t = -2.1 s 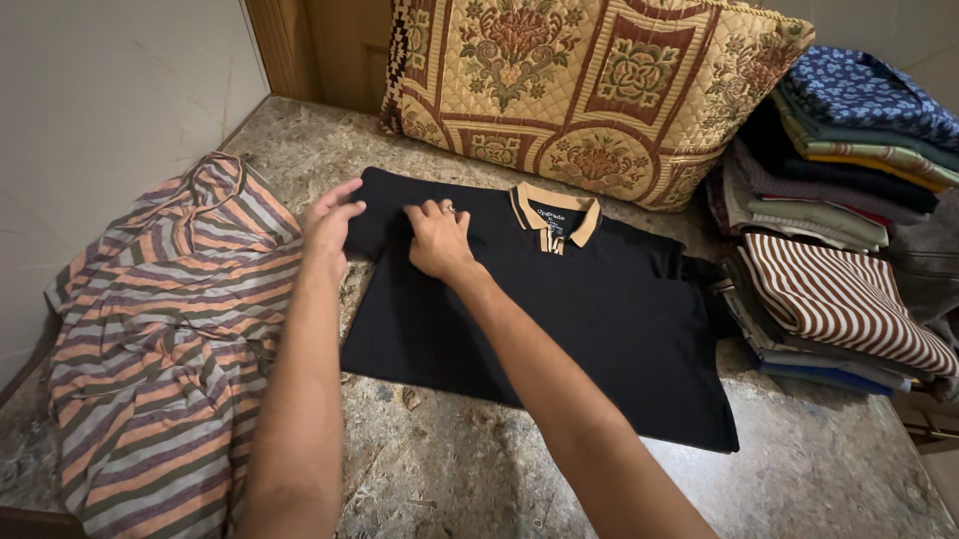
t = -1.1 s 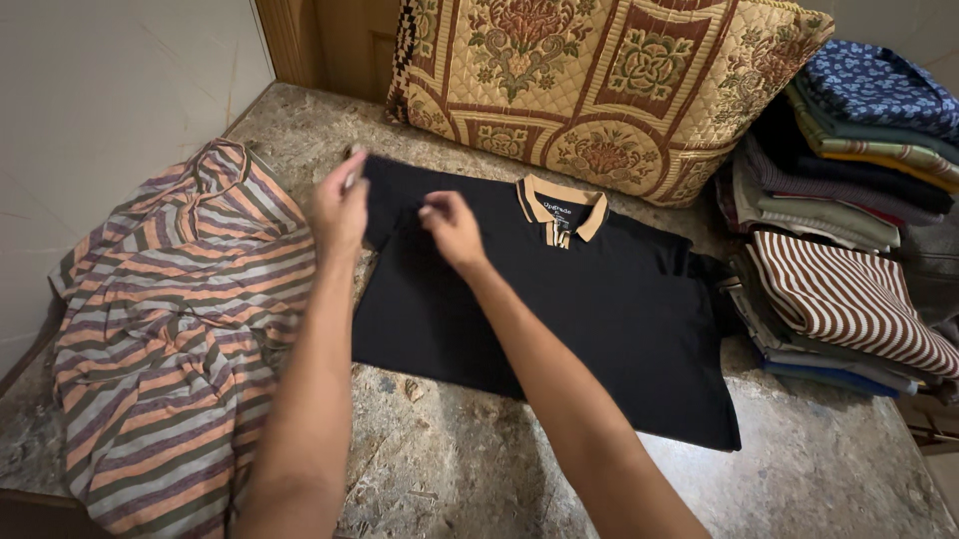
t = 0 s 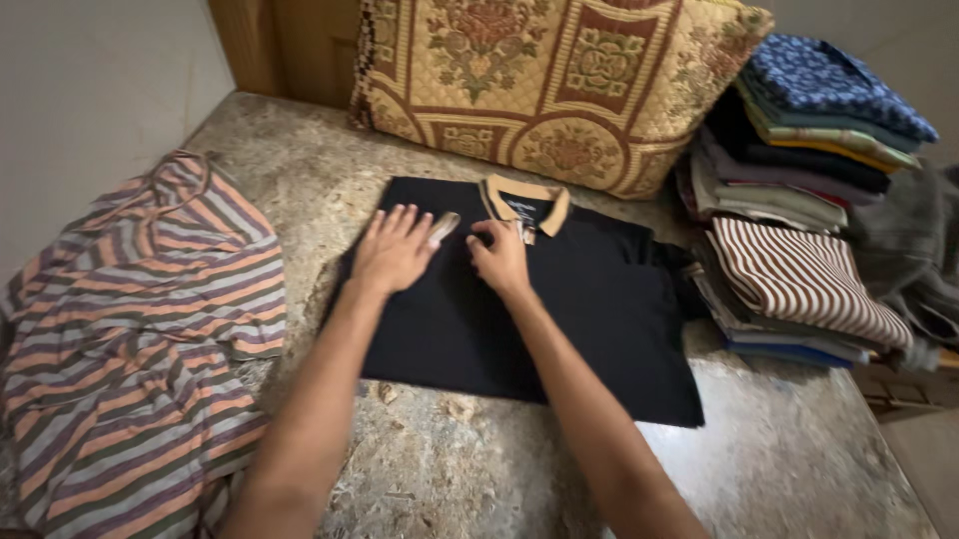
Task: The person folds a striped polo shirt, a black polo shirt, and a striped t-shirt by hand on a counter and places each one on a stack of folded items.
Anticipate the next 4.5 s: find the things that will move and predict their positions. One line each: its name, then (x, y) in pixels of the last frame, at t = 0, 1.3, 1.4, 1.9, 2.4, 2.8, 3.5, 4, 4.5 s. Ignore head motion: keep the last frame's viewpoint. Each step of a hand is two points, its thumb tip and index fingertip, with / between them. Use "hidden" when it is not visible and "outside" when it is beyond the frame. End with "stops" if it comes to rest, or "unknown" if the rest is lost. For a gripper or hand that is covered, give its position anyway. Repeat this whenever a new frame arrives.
black polo shirt with tan collar: (517, 302) (447, 295) stops
left hand: (432, 243)/(426, 213) (620, 294)/(613, 260) (622, 293)/(613, 260) (633, 303)/(618, 256) (633, 303)/(612, 257) (638, 310)/(612, 256) (563, 236)/(557, 213) (544, 238)/(549, 219) (571, 258)/(563, 232)
right hand: (471, 240)/(475, 232) (669, 284)/(681, 280) (673, 284)/(692, 262) (673, 280)/(681, 252) (688, 268)/(693, 238) (685, 260)/(689, 230) (582, 293)/(583, 255) (568, 287)/(572, 281) (578, 278)/(595, 251)

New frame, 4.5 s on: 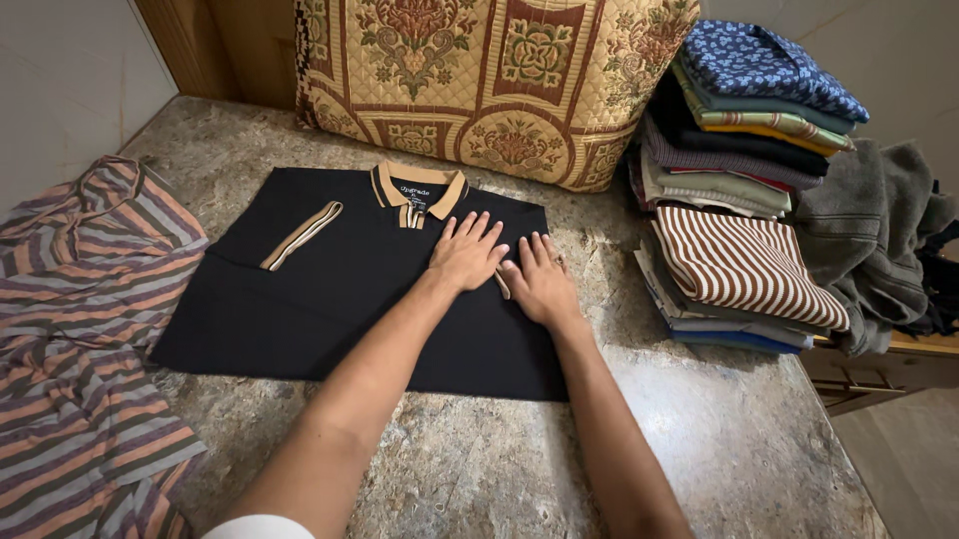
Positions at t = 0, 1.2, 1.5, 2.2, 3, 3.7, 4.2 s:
black polo shirt with tan collar: (379, 286) (388, 283) (387, 286) (384, 281) (366, 288) (407, 278) (438, 282)
left hand: (503, 249)/(498, 223) (509, 209)/(517, 189) (467, 227)/(469, 202) (522, 255)/(526, 228) (329, 243)/(317, 217) (282, 288)/(267, 266) (433, 309)/(434, 277)
right hand: (509, 269)/(528, 241) (513, 319)/(533, 288) (449, 340)/(455, 304) (440, 320)/(480, 280) (399, 283)/(418, 264) (303, 202)/(330, 194) (450, 184)/(445, 187)

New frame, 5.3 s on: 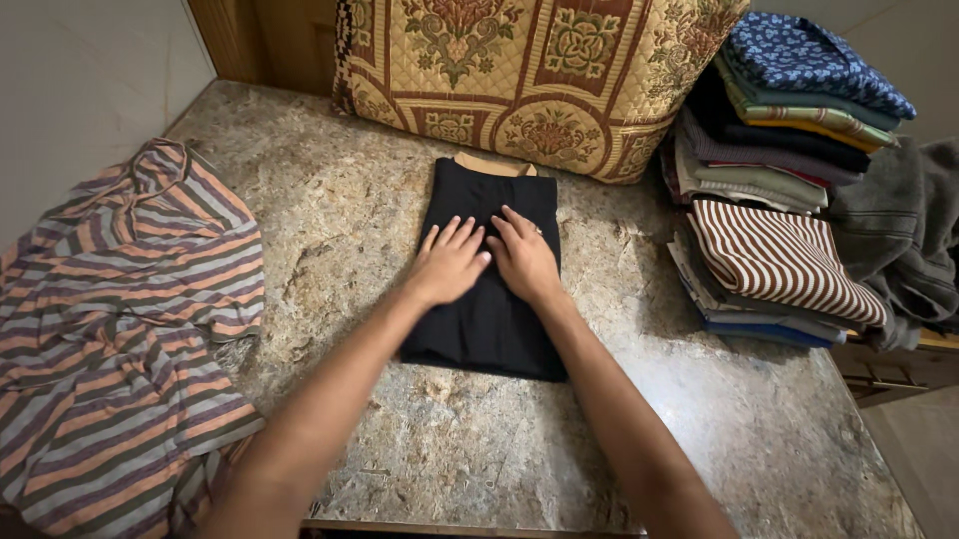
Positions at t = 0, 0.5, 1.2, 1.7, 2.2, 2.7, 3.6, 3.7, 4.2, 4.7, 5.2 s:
black polo shirt with tan collar: (487, 269) (493, 269) (498, 238) (498, 238) (501, 236) (502, 238) (507, 239) (507, 237) (501, 245) (506, 243) (511, 248)
left hand: (483, 256)/(478, 227) (415, 295)/(453, 280) (443, 220)/(434, 245) (445, 207)/(430, 213) (440, 197)/(441, 189) (466, 192)/(468, 183) (488, 219)/(472, 194) (492, 228)/(474, 199) (488, 232)/(467, 202) (457, 224)/(424, 218) (447, 214)/(445, 203)
right hand: (492, 241)/(495, 218) (571, 307)/(543, 288) (564, 240)/(568, 264) (557, 242)/(567, 250) (563, 243)/(571, 247) (560, 246)/(569, 252) (562, 252)/(586, 249) (564, 248)/(591, 231) (504, 244)/(526, 215) (557, 245)/(587, 248) (563, 249)/(581, 223)

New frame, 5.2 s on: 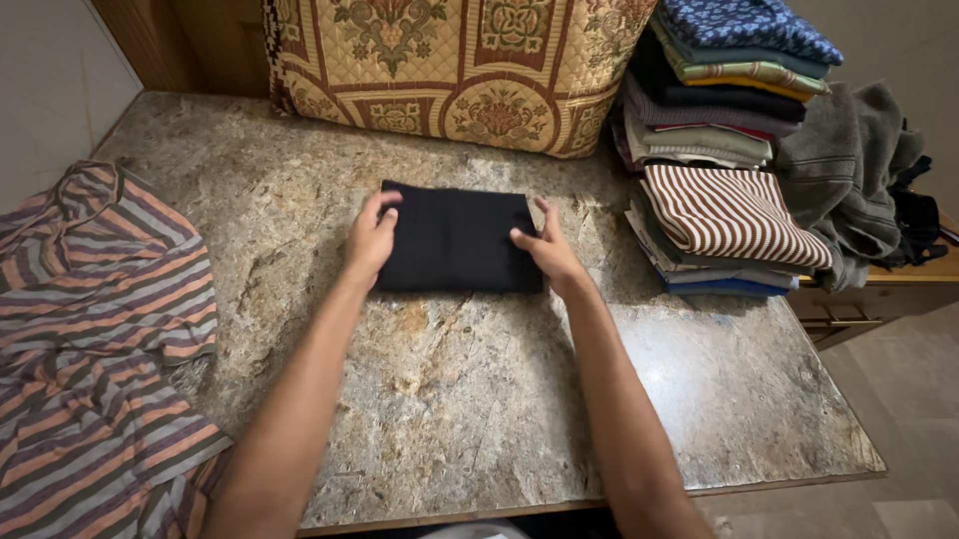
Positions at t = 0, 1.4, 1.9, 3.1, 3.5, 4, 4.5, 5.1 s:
black polo shirt with tan collar: (458, 240) (732, 202) stops
peach, purple and green striped t-shirt: (102, 344) (102, 344) (102, 344) (347, 322) (389, 328) (396, 322) (407, 325) (410, 327)
left hand: (395, 211)/(393, 200) (665, 208)/(654, 180) (388, 223)/(384, 208) (316, 223)/(307, 210) (245, 155)/(259, 165) (255, 152)/(256, 163) (298, 156)/(304, 173) (281, 181)/(284, 193)
right hand: (516, 234)/(532, 206) (807, 216)/(801, 202) (576, 221)/(571, 216) (504, 218)/(501, 229) (563, 217)/(567, 217) (599, 239)/(597, 242) (590, 226)/(583, 220) (599, 191)/(587, 201)

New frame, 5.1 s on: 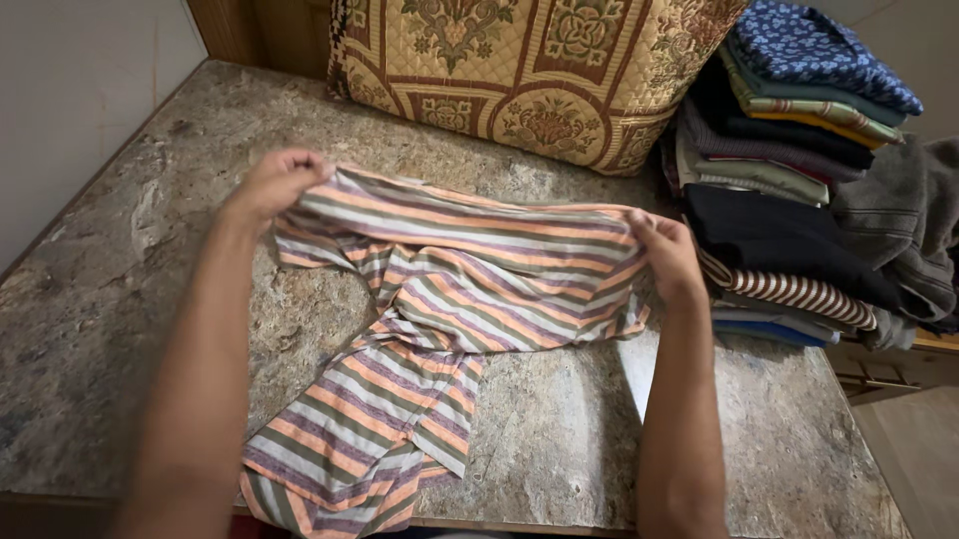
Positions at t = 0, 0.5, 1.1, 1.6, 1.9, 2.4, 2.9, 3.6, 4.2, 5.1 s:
peach, purple and green striped t-shirt: (435, 326) (437, 325) (434, 331) (437, 334) (438, 335) (422, 330) (442, 346) (461, 338) (446, 281) (449, 273)
left hand: (331, 170)/(332, 182) (338, 178)/(337, 186) (355, 175)/(356, 180) (366, 194)/(382, 192) (390, 211)/(397, 211) (405, 147)/(416, 141) (495, 216)/(504, 203) (530, 325)/(507, 311) (386, 133)/(373, 141) (353, 119)/(349, 144)
right hand: (636, 216)/(623, 224) (611, 226)/(604, 240) (590, 238)/(594, 235) (619, 219)/(611, 203) (607, 236)/(601, 226) (523, 322)/(493, 327) (488, 240)/(487, 179) (558, 156)/(553, 152) (631, 172)/(619, 185) (636, 239)/(623, 234)

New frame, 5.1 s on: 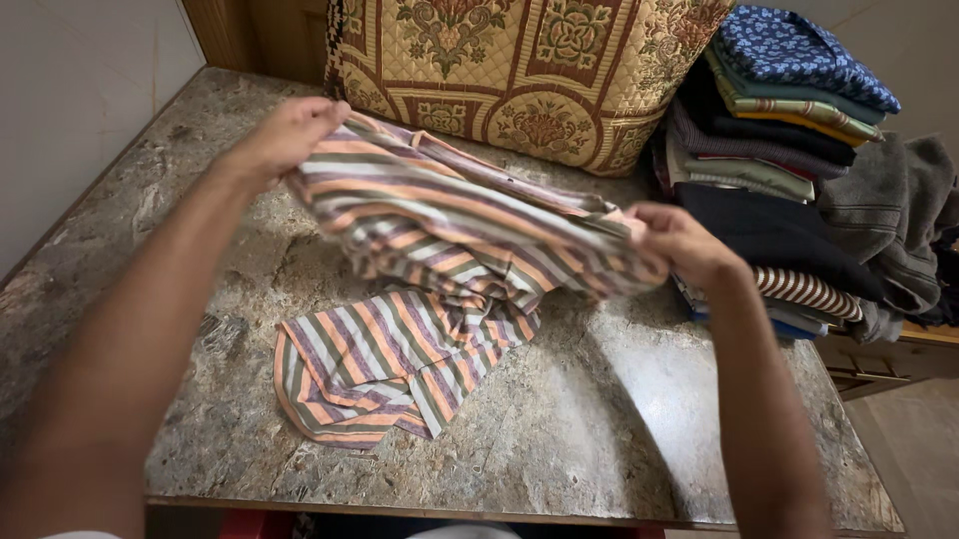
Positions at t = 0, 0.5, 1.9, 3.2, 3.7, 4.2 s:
peach, purple and green striped t-shirt: (450, 269) (479, 224) (470, 291) (479, 246) (472, 227) (450, 170)
left hand: (355, 121)/(351, 145) (325, 94)/(342, 81) (371, 221)/(364, 194) (329, 218)/(337, 231) (239, 105)/(250, 124) unknown
right hand: (629, 232)/(617, 229) (692, 152)/(700, 164) (587, 263)/(605, 233) (648, 267)/(639, 275) (728, 221)/(721, 231) (772, 136)/(759, 148)

